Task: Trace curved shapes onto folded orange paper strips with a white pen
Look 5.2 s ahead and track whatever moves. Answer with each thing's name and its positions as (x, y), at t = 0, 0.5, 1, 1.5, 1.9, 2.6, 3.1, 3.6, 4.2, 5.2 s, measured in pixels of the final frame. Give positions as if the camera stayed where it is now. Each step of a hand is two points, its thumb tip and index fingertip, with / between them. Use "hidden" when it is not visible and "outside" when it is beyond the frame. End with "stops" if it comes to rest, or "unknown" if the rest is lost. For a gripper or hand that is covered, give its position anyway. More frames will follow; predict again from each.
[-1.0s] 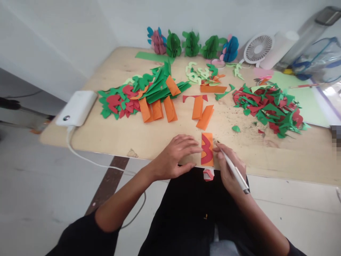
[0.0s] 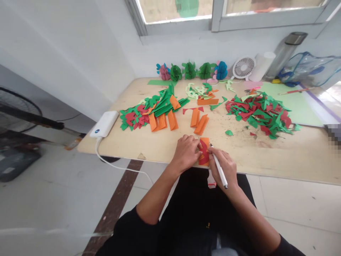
white pen: (219, 166) (219, 166) (220, 166) (231, 164) (245, 164) (243, 166) (243, 166) (241, 167) (249, 166) (245, 164)
red curved paper template: (204, 152) (204, 152) (205, 154) (209, 148) (223, 146) (222, 147) (221, 147) (221, 147) (225, 145) (224, 145)
folded orange paper strip: (205, 150) (205, 150) (205, 151) (204, 154) (205, 152) (190, 147) (169, 119) stops
folded orange paper strip: (195, 118) (195, 118) (195, 118) (195, 118) (195, 118) (195, 118) (195, 118) (194, 117) (211, 153) (211, 153)
left hand: (201, 152)/(200, 151) (203, 151)/(201, 151) (199, 149)/(200, 152) (200, 145)/(203, 146) (208, 163)/(207, 163) (182, 152)/(188, 149) (175, 128)/(176, 122) (190, 123)/(193, 122) (208, 162)/(209, 156) unknown
right hand: (211, 156)/(206, 152) (212, 156)/(208, 151) (213, 156)/(208, 150) (213, 150)/(214, 146) (226, 149)/(228, 145) (225, 149)/(227, 147) (225, 149)/(227, 148) (225, 150)/(226, 148) (229, 147)/(231, 145) (227, 147)/(227, 147)

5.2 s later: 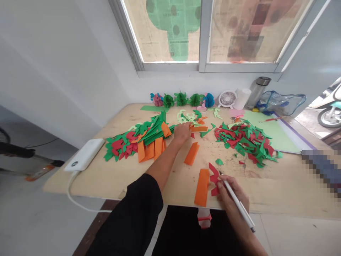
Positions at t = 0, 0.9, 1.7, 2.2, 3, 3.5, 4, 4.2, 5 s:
folded orange paper strip: (192, 154) (192, 154) (192, 154) (192, 154) (192, 154) (192, 154) (202, 147) (201, 140) (197, 148)
folded orange paper strip: hidden hidden (193, 115) (195, 132) (204, 155) (204, 155) (203, 154) (203, 145) hidden
folded orange paper strip: hidden hidden (193, 121) (194, 121) (190, 118) (194, 152) (205, 144) (203, 137) (202, 142)

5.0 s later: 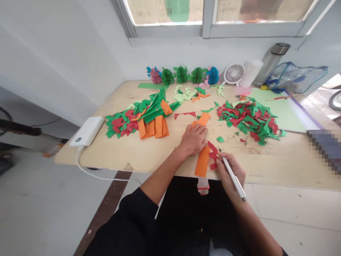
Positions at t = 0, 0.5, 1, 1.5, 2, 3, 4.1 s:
white pen: (233, 175) (232, 175) (235, 177) (232, 178) (230, 183) (220, 181) (217, 173)
red curved paper template: (213, 154) (213, 154) (213, 156) (212, 159) (210, 162) (207, 158) (209, 159)
folded orange paper strip: (202, 161) (202, 161) (202, 161) (209, 159) (209, 159) (210, 158) (209, 160)
folded orange paper strip: (198, 126) (193, 128) (189, 129) stops
folded orange paper strip: (203, 120) (203, 119) (195, 117) stops
left hand: (206, 140)/(208, 130) (205, 135)/(206, 125) (196, 160)/(201, 150) (207, 175)/(209, 166) (207, 173)/(207, 167) (204, 170)/(209, 166) (205, 168)/(208, 163)
right hand: (217, 159)/(217, 157) (217, 159)/(217, 157) (216, 159)/(218, 157) (216, 162)/(217, 159) (217, 167)/(216, 164) (215, 164)/(212, 163) (214, 162)/(211, 156)

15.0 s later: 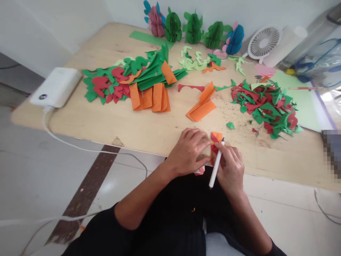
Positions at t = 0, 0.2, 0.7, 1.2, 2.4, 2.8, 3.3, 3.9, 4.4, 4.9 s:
left hand: (209, 158)/(212, 145) (209, 156)/(213, 143) (211, 152)/(214, 143) (211, 153)/(215, 142) (212, 154)/(216, 141) (211, 154)/(216, 142) (211, 153)/(215, 141) (211, 153)/(216, 140) (209, 151)/(213, 144) (209, 149)/(212, 147)

